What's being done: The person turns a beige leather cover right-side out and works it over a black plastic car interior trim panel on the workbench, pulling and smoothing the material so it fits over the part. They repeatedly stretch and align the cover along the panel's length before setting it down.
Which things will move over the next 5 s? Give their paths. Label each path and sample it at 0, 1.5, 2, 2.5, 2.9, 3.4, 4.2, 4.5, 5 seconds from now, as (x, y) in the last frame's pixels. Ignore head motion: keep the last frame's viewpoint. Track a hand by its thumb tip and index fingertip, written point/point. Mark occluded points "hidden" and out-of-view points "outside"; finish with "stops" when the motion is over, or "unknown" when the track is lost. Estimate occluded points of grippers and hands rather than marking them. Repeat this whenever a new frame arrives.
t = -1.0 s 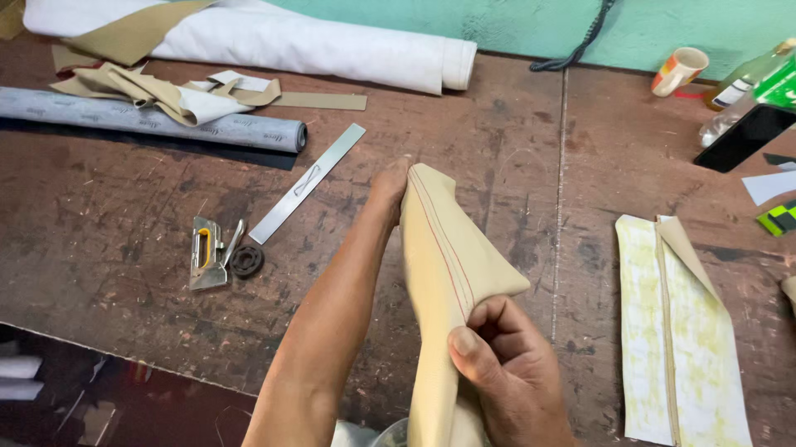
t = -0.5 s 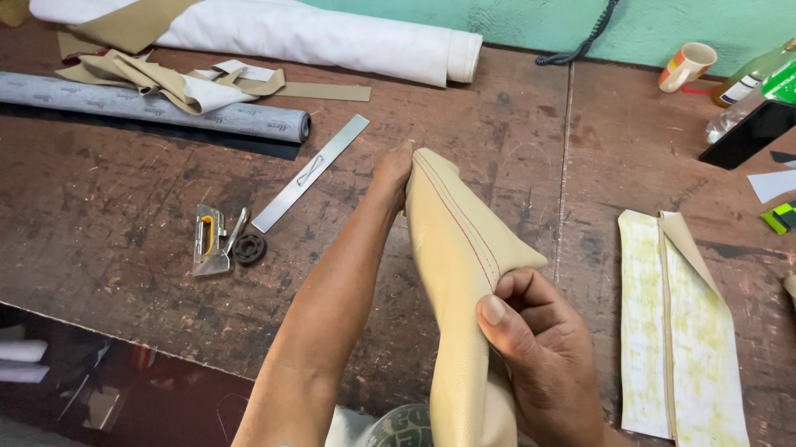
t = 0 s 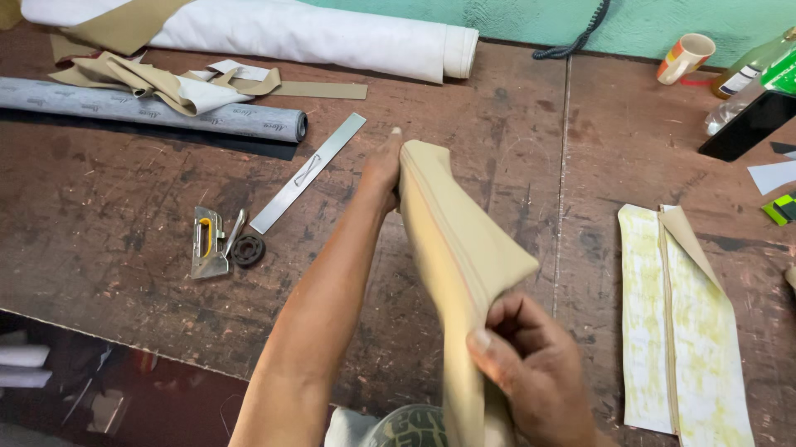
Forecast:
beige leather cover with red stitching on trim panel: (455, 276) (484, 277) (483, 277) (455, 270) (451, 277) (456, 265) (435, 281) (434, 291) (461, 301)
left hand: (395, 131)/(411, 147) (444, 109)/(449, 132) (443, 113)/(444, 139) (436, 108)/(444, 124) (424, 116)/(435, 130) (407, 93)/(422, 107) (402, 151)/(410, 170) (408, 162)/(414, 178) (452, 165)/(461, 170)
right hand: (478, 341)/(486, 331) (514, 293)/(506, 276) (517, 289)/(507, 273) (500, 210)/(486, 195) (491, 202)/(476, 191) (480, 217)/(475, 194) (458, 295)/(451, 263) (460, 322)/(456, 286) (463, 184)/(483, 144)

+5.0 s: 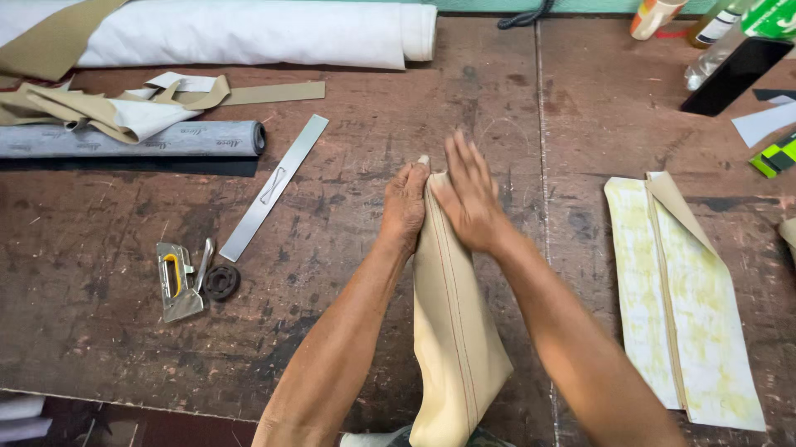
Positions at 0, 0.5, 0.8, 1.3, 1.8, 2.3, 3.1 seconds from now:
beige leather cover with red stitching on trim panel: (450, 310) (428, 299) (450, 311) (436, 297) (434, 290) (426, 288) (444, 295)
left hand: (422, 165)/(433, 169) (390, 159)/(398, 177) (416, 155)/(428, 169) (404, 154)/(422, 160) (404, 165)/(417, 165) (415, 140)/(413, 130) (422, 147)/(427, 140)
right hand: (436, 185)/(452, 137) (445, 351)/(477, 274) (431, 206)/(462, 148) (437, 146)/(441, 150) (434, 152)/(437, 160) (438, 144)/(435, 133) (404, 185)/(403, 157)

